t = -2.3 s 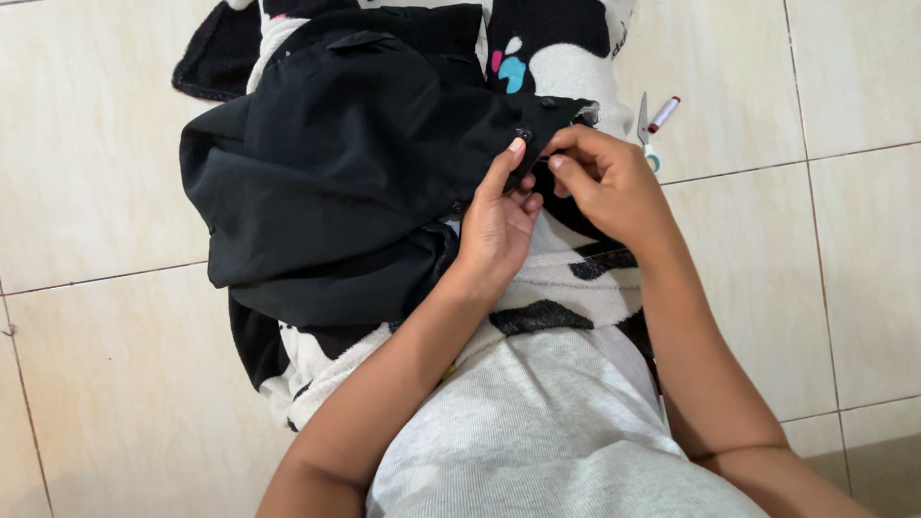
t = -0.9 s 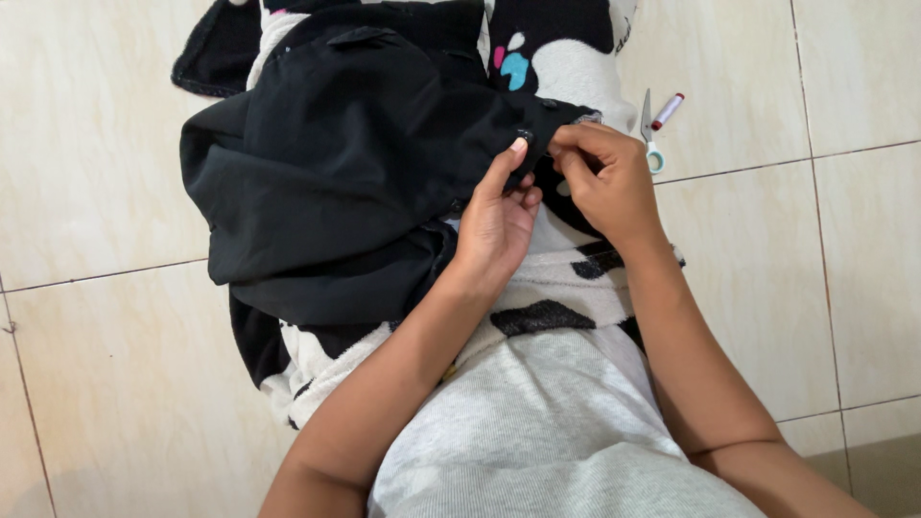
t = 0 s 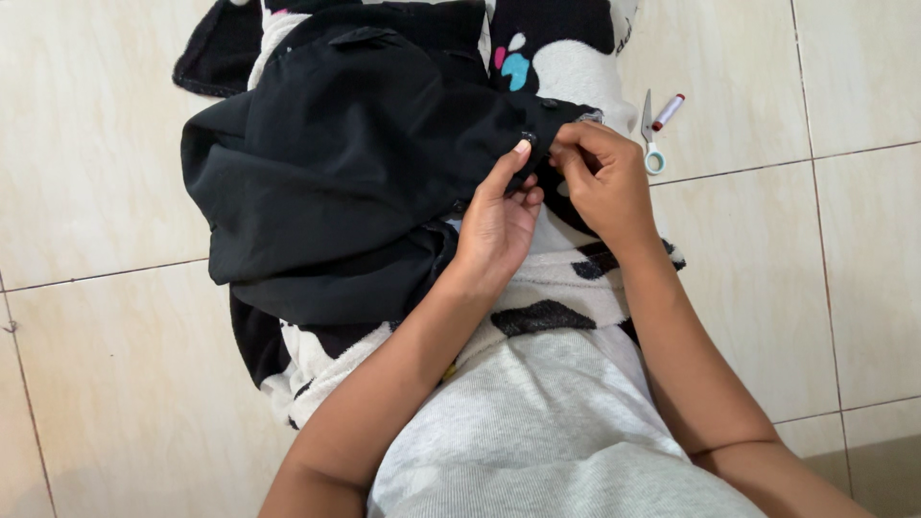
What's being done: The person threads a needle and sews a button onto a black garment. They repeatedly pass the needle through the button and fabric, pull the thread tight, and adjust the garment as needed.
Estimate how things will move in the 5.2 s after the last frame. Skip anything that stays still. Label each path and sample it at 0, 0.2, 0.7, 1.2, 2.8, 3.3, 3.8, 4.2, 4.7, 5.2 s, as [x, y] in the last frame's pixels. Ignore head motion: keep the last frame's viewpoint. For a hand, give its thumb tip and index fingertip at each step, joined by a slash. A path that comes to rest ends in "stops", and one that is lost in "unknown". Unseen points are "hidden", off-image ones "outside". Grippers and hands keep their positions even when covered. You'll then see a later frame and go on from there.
sewing needle with white thread: hidden hidden hidden hidden hidden hidden hidden hidden [551, 116] [556, 142]
small black button: [528, 137] [529, 137] [530, 136] [531, 138] hidden [537, 150] [535, 153] [539, 150] stops
left hand: [521, 150]/[521, 153] [522, 149]/[521, 154] [523, 154]/[525, 153] [523, 152]/[519, 154] [530, 165]/[527, 170] [533, 162]/[527, 166] [562, 237]/[563, 236] [518, 189]/[525, 149] [515, 166]/[531, 151] [517, 165]/[531, 151]

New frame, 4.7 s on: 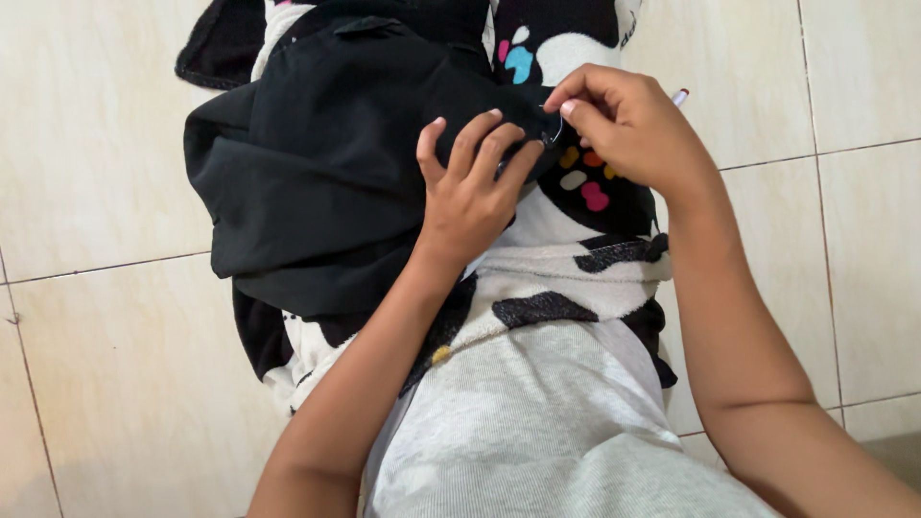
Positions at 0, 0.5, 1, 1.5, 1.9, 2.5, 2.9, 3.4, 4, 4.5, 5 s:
sewing needle with white thread: [553, 109] [557, 134] [552, 137] [547, 142] [545, 145] hidden hidden hidden hidden [555, 179] [707, 117]
left hand: [518, 158]/[533, 143] [520, 156]/[533, 142] [519, 160]/[531, 144] [522, 158]/[536, 146] [537, 173]/[532, 149] [535, 168]/[531, 149] [534, 166]/[529, 150] [538, 163]/[532, 142] [535, 171]/[542, 141] stops
right hand: [568, 107]/[553, 110] [573, 128]/[565, 129] [568, 132]/[555, 129] [559, 136]/[549, 133] [559, 138]/[548, 135] [550, 137]/[540, 127] [555, 122]/[553, 113] [568, 147]/[545, 130] [535, 176]/[521, 165] [574, 197]/[566, 200] [731, 108]/[725, 116]

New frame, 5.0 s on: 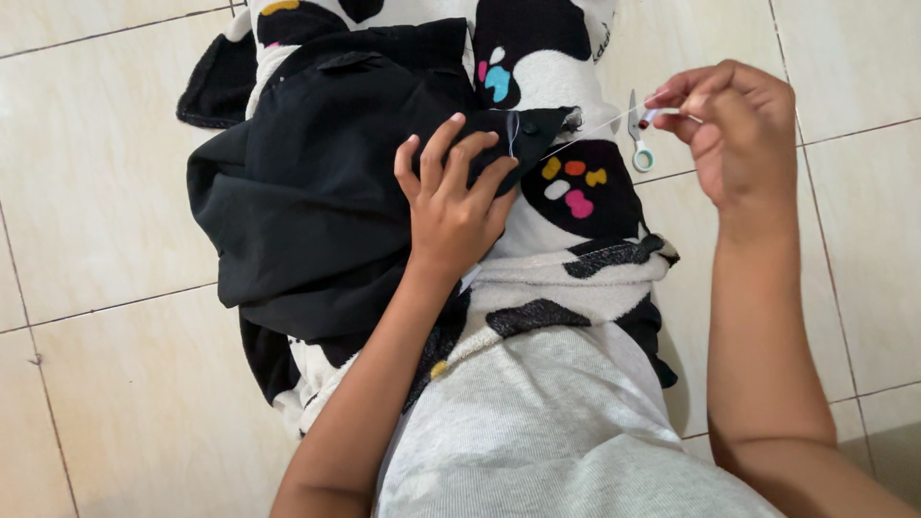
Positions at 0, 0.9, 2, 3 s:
sewing needle with white thread: [676, 112] [854, 51] [805, 62] [790, 70]
left hand: [513, 181]/[509, 168] [511, 193]/[508, 177] [511, 186]/[511, 186] [505, 174]/[507, 167]
right hand: [699, 102]/[693, 110] [885, 26]/[872, 47] [810, 68]/[820, 68] [798, 85]/[804, 92]

